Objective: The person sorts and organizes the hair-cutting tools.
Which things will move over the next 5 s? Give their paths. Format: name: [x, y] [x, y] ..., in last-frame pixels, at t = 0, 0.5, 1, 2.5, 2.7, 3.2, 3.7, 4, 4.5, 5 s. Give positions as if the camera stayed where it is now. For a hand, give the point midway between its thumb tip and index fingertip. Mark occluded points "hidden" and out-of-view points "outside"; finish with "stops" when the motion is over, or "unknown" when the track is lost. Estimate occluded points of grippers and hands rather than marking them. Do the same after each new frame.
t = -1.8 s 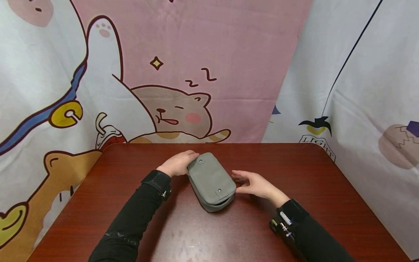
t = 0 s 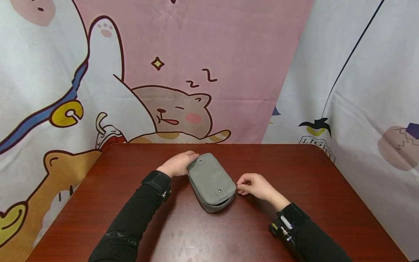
left hand: [197, 165] [197, 167] [207, 172] [213, 179] stops

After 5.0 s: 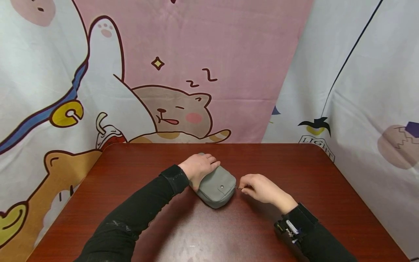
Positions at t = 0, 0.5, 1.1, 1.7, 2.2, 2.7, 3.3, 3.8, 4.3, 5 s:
right hand: [245, 192] [244, 193] [247, 185] [249, 181] stops

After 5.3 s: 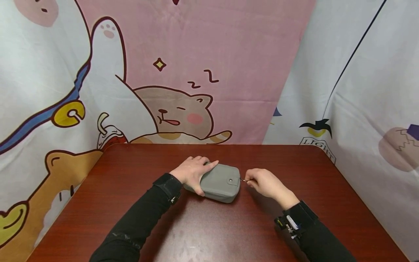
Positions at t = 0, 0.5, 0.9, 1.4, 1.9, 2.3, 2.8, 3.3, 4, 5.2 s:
right hand: [250, 183] [251, 185] [251, 187] [251, 191] [252, 191] [252, 190] [252, 192] [252, 193] [247, 195] [235, 197]

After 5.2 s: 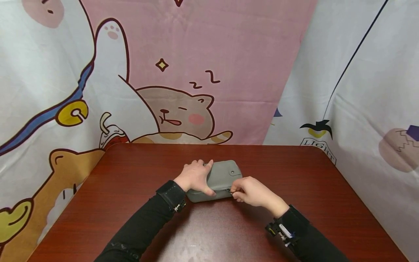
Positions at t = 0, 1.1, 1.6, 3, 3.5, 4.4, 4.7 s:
left hand: [216, 178] [216, 178] [216, 178] [216, 179] [216, 179] [196, 159] [191, 163]
right hand: [236, 196] [226, 199] [228, 192] [221, 178] stops

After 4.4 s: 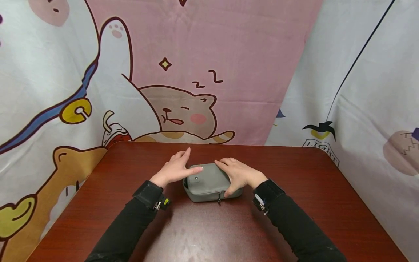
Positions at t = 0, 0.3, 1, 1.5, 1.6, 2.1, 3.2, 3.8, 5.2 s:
left hand: [197, 159] [193, 163] [195, 172] [202, 183] [205, 187] [207, 194] [207, 192] [206, 191] [201, 187]

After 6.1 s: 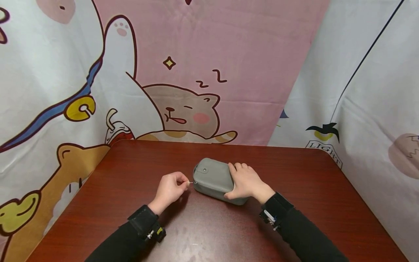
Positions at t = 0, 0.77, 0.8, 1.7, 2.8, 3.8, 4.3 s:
gray zippered case: [221, 181] [223, 182] [223, 183] [230, 182] stops
left hand: [190, 185] [189, 182] [189, 182] [197, 184] [198, 171] [201, 165] [201, 166]
right hand: [229, 180] [232, 181] [232, 181] [238, 179] stops

